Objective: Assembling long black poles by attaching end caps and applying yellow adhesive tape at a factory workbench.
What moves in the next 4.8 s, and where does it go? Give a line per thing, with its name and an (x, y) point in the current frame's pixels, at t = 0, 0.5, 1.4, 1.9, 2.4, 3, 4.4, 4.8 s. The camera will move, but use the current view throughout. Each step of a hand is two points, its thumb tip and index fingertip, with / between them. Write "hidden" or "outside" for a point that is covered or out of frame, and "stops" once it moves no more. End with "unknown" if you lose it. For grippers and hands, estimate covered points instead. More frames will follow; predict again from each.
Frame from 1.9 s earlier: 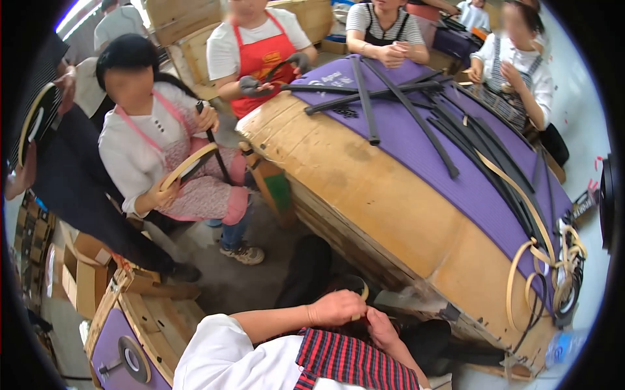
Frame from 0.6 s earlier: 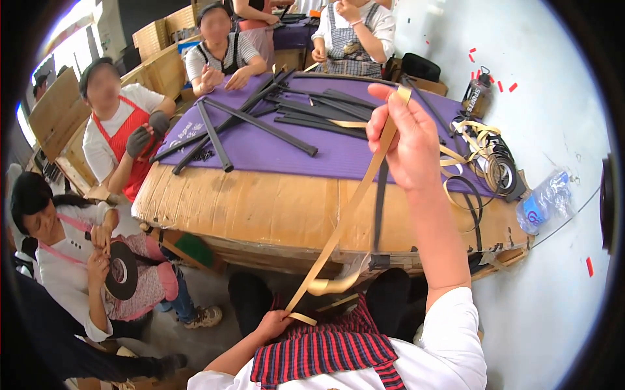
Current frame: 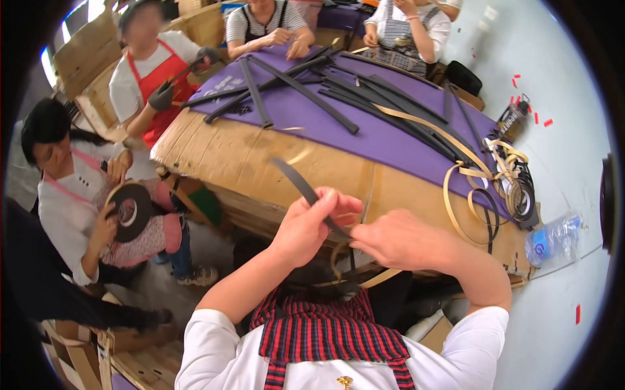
black adhesive tape strip with yellow backing: (332, 224) (370, 203) (394, 234) (394, 253) (397, 239) (386, 248) (403, 222) (402, 223)
left hand: (329, 193)/(343, 197) (295, 158)/(312, 167) (404, 246)/(395, 260) (353, 216)/(359, 197) (374, 213)/(378, 202) (345, 202)/(346, 182) unknown
right hand: (362, 247)/(373, 245) (512, 241)/(510, 239) (426, 244)/(420, 235) (390, 232)/(375, 241) (396, 214)/(389, 197) (375, 213)/(366, 205) (393, 181)/(390, 191) (394, 181)/(389, 186)

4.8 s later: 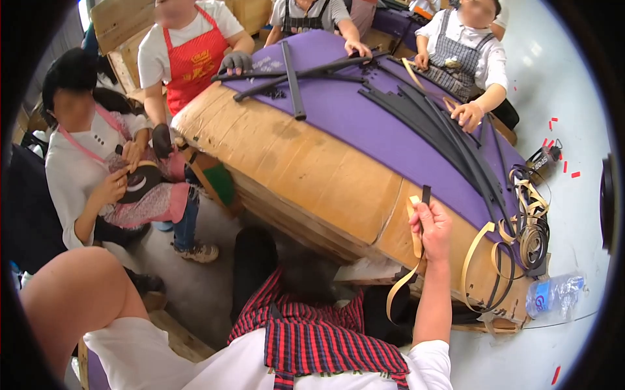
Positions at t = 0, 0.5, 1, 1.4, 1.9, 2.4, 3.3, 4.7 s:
black adhesive tape strip with yellow backing: (419, 249) (420, 247) (415, 248) (419, 247) (420, 251) (417, 250) (429, 208) (418, 200)
right hand: (421, 204)/(414, 208) (424, 207)/(417, 210) (416, 208)/(409, 211) (424, 207)/(417, 210) (424, 212)/(417, 215) (422, 211)/(415, 214) (450, 147)/(441, 146) (423, 152)/(421, 144)

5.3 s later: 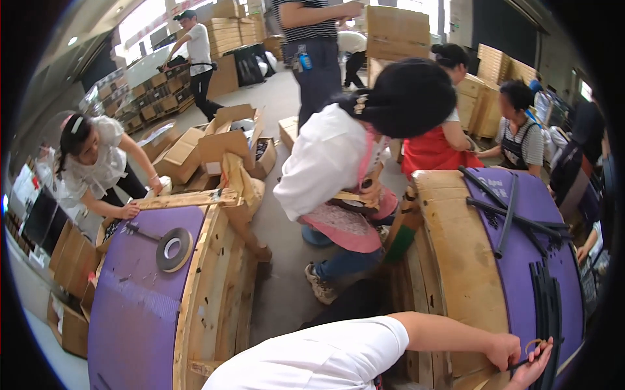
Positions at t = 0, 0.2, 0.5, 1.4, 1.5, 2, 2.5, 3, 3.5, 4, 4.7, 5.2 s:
black adhesive tape strip with yellow backing: (518, 365) (533, 349) (528, 350) (509, 353) (509, 351) (500, 359) stops
left hand: (500, 371)/(506, 367) (507, 356)/(512, 351) (493, 297)/(490, 295) (491, 295)/(489, 294) (490, 293)/(491, 292) stops
right hand: (552, 345)/(550, 336) (553, 345)/(549, 339) (550, 340)/(543, 337) (523, 334)/(518, 334) (522, 333)/(516, 334) (515, 331)/(508, 333) (513, 330)/(506, 332) stops

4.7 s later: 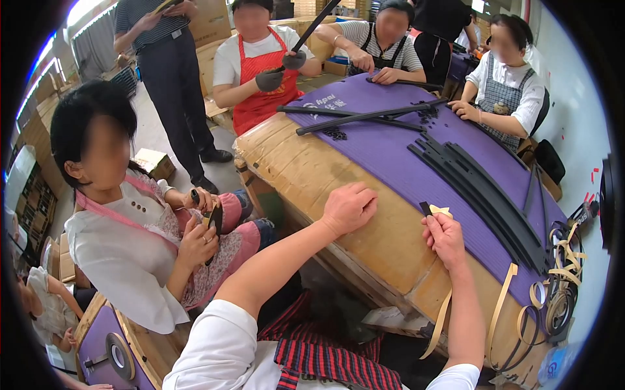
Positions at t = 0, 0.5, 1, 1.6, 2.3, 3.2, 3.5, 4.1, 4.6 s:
black adhesive tape strip with yellow backing: (437, 249) (437, 249) (441, 250) (442, 242) (452, 229) (435, 242) (443, 258) (440, 257) (438, 255)
left hand: (374, 200)/(373, 199) (374, 199)/(373, 198) (376, 199)/(373, 199) (377, 200)/(372, 201) (395, 201)/(393, 202) (389, 207)/(385, 207) stops
right hand: (429, 217)/(423, 224) (428, 218)/(423, 225) (431, 217)/(426, 225) (434, 216)/(428, 224) (441, 214)/(436, 220) (429, 219)/(424, 227) (434, 217)/(427, 224) (430, 217)/(423, 225) (427, 220)/(422, 228)

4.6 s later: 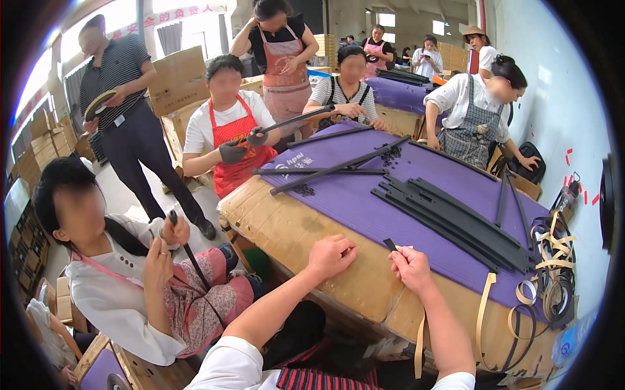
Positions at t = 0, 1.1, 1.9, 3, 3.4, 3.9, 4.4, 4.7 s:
black adhesive tape strip with yellow backing: (410, 283) (409, 283) (409, 284) (412, 281) (408, 289) (409, 278) (415, 282) (440, 281)
long black pole: (330, 136) (330, 136) (330, 136) (330, 136) (307, 154) (306, 156) (306, 130) (370, 191)
left hand: (355, 249)/(352, 248) (356, 250)/(352, 251) (356, 251)/(352, 251) (347, 216)/(347, 215) (296, 161)/(298, 159) (299, 160)/(298, 155) (295, 147)/(287, 145) (349, 206)/(333, 204)
right hand: (394, 253)/(391, 261) (393, 256)/(391, 263) (390, 258)/(393, 264) (392, 256)/(394, 264) (390, 265)/(391, 269) (391, 268)/(390, 272) (394, 258)/(392, 263) (456, 226)/(447, 231)

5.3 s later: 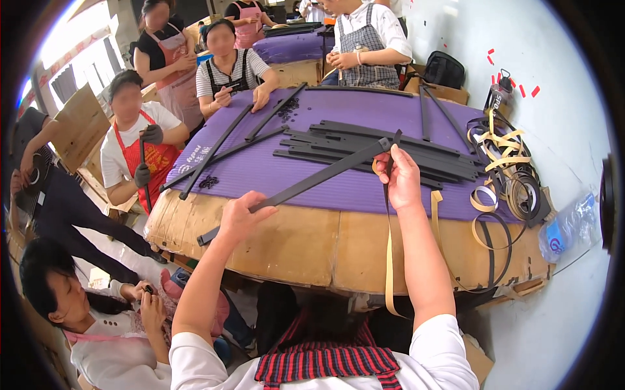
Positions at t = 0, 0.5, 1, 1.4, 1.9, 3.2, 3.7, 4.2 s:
black adhesive tape strip with yellow backing: (388, 210) (396, 210) (402, 218) (453, 221) (396, 220) (391, 214) (389, 211) (404, 187)
long black pole: (303, 186) (265, 200) (263, 205) stops
left hand: (274, 211)/(264, 202) (265, 209)/(257, 199) (264, 212)/(256, 202) (262, 211)/(255, 202) (264, 212)/(257, 203) (324, 192)/(319, 187) (222, 184)/(219, 181) (222, 168)/(224, 168)
right hand: (397, 145)/(387, 151) (375, 168)/(373, 167) (380, 156)/(381, 165) (440, 133)/(436, 140) (364, 185)/(366, 181) (365, 190)/(367, 186) (367, 187)/(370, 185) (382, 176)/(382, 174)

